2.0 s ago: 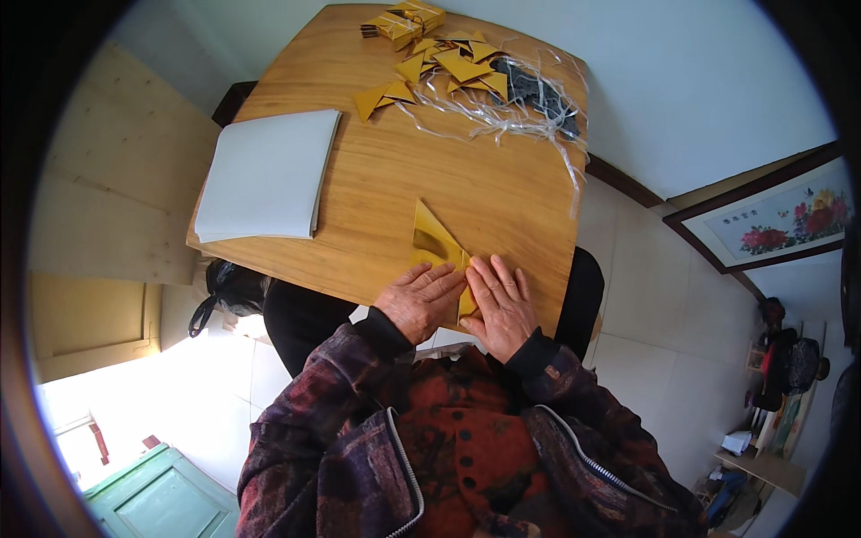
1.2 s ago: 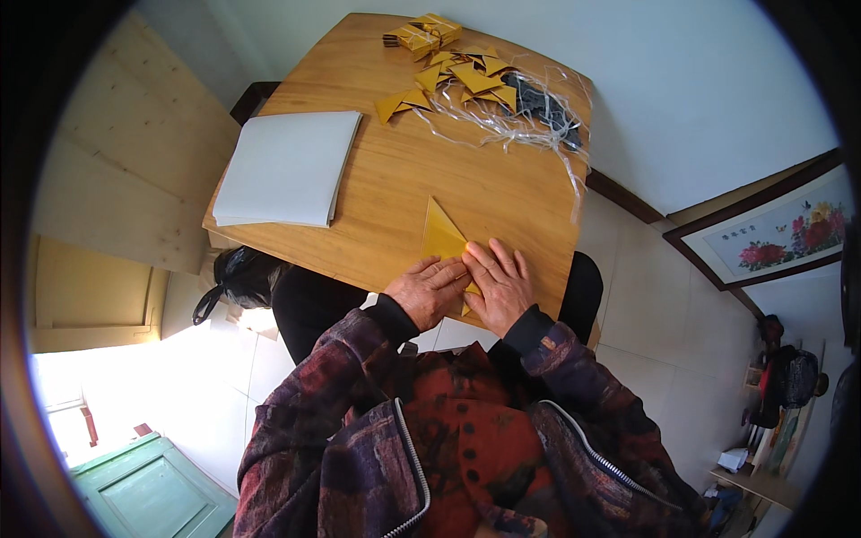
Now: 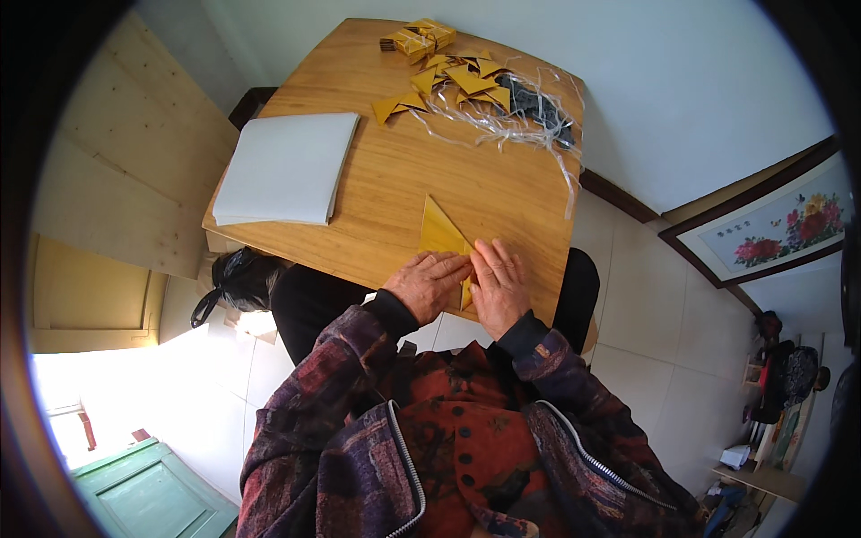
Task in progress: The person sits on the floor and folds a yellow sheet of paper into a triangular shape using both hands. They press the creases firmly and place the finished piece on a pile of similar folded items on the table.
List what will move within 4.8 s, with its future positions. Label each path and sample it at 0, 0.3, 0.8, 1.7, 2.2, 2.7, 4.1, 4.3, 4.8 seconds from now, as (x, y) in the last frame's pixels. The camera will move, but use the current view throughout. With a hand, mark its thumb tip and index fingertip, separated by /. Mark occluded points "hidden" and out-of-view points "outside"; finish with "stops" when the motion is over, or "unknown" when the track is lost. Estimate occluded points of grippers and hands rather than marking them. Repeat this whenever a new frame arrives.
folded gold paper: (445, 246) (448, 248) (449, 249) (450, 248) (449, 247) (446, 257) (449, 254) (446, 257) (447, 293)
left hand: (444, 291)/(467, 269) (444, 291)/(467, 269) (443, 291)/(466, 271) (446, 295)/(466, 271) (443, 293)/(461, 273) (426, 300)/(444, 285) (425, 253)/(435, 240) (430, 260)/(436, 253) (426, 272)/(429, 264)
right hand: (472, 289)/(474, 252) (470, 326)/(482, 272) (468, 336)/(468, 288) (471, 350)/(462, 306) (471, 321)/(477, 283) (455, 314)/(454, 286) (449, 309)/(452, 291) (451, 308)/(453, 295) (478, 316)/(476, 316)

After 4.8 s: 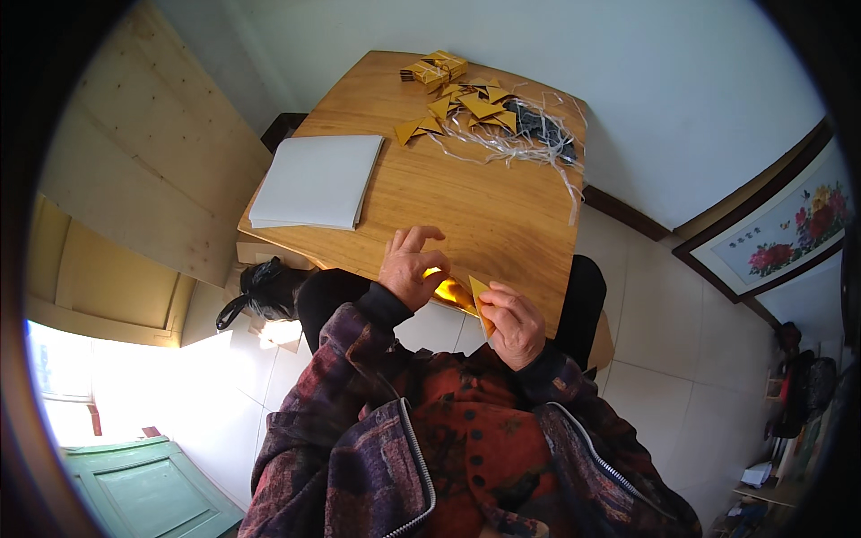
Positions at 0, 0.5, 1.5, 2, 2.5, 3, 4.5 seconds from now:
folded gold paper: (459, 291) (462, 306) (464, 285) (471, 290) (465, 285) (464, 296) (456, 272)
left hand: (440, 272)/(443, 264) (464, 271)/(459, 261) (454, 305)/(451, 288) (467, 330)/(467, 275) (435, 303)/(435, 259) (428, 298)/(431, 287) (455, 319)/(451, 318)
right hand: (488, 312)/(485, 310) (484, 338)/(481, 336) (497, 310)/(498, 296) (492, 348)/(494, 299) (505, 337)/(508, 294) (500, 321)/(496, 295) (465, 316)/(459, 290)

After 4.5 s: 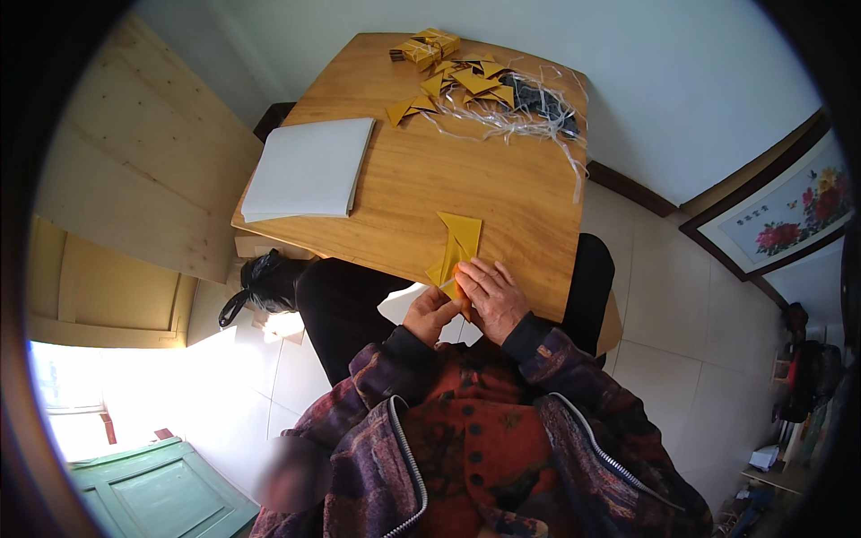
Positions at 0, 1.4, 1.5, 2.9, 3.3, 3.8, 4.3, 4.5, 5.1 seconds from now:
left hand: (458, 305)/(454, 304) (457, 302)/(462, 287) (457, 302)/(462, 287) (461, 289)/(459, 283) (461, 290)/(460, 276) (451, 287)/(455, 276) (450, 299)/(455, 283) (459, 294)/(465, 274) (476, 315)/(480, 270)
right hand: (468, 301)/(460, 275) (493, 295)/(488, 286) (493, 294)/(489, 286) (488, 273)/(497, 266) (487, 269)/(497, 268) stops

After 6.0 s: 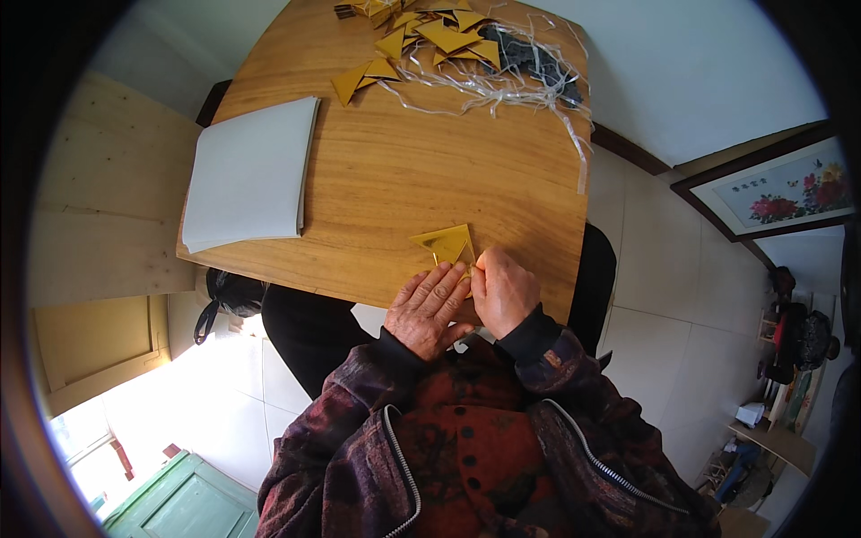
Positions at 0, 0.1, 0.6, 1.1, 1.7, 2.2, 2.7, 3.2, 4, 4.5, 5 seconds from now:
folded gold paper: (452, 254) (452, 254) (450, 252) (452, 248) (453, 254) (454, 259) (452, 256) (456, 255) (462, 270) (463, 291) (445, 331)
right hand: (476, 271)/(485, 270) (476, 270)/(485, 269) (468, 277)/(470, 262) (459, 316)/(455, 260) unknown

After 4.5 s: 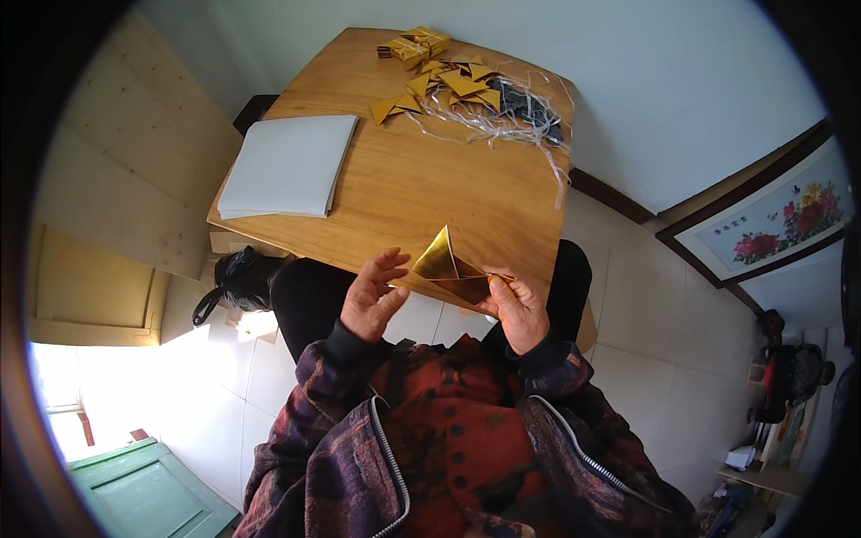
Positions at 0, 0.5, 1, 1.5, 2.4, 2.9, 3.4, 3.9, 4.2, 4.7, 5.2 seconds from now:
folded gold paper: (455, 273) (438, 297) (436, 301) (420, 305) (426, 316) (426, 309) (426, 307) (433, 293) (443, 259) (453, 262) (453, 264)
left hand: (408, 289)/(396, 248) (420, 304)/(419, 300) (422, 309)/(420, 303) (424, 314)/(408, 266) (432, 323)/(418, 284) (434, 315)/(415, 279) (439, 320)/(417, 281) (421, 304)/(413, 267) (414, 262)/(416, 236) (458, 311)/(451, 253) (444, 312)/(454, 257)
right hand: (493, 279)/(473, 274) (474, 300)/(462, 298) (471, 305)/(470, 314) (458, 324)/(446, 309) (442, 310)/(453, 318) (468, 281)/(444, 285) (446, 293)/(441, 281) (456, 285)/(453, 275) (466, 264)/(479, 236) (446, 323)/(464, 253) (457, 326)/(465, 253)

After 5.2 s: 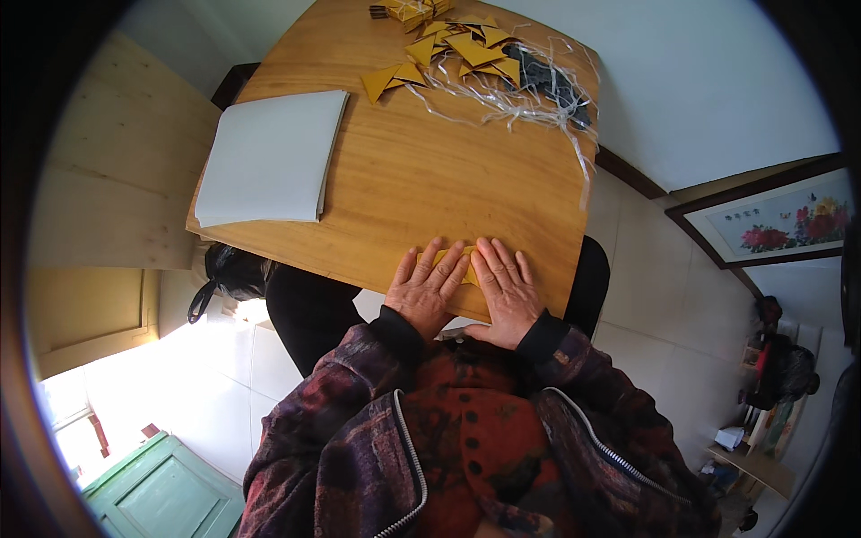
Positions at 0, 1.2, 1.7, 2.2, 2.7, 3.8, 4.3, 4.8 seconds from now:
folded gold paper: (464, 265) (462, 266) (458, 285) (469, 134) (425, 46) stops
left hand: (453, 311)/(466, 256) (443, 296)/(468, 260) (443, 319)/(463, 282) (375, 320)/(365, 288) (364, 330)/(362, 312) (367, 319)/(365, 308) (367, 316)/(365, 306) (362, 315)/(358, 302)
right hand: (467, 328)/(478, 252) (464, 327)/(478, 248) (460, 316)/(465, 272) (501, 148)/(504, 154) (361, 219)/(359, 194) (323, 187)/(329, 188) (332, 195)/(337, 193) (320, 184)/(327, 184)

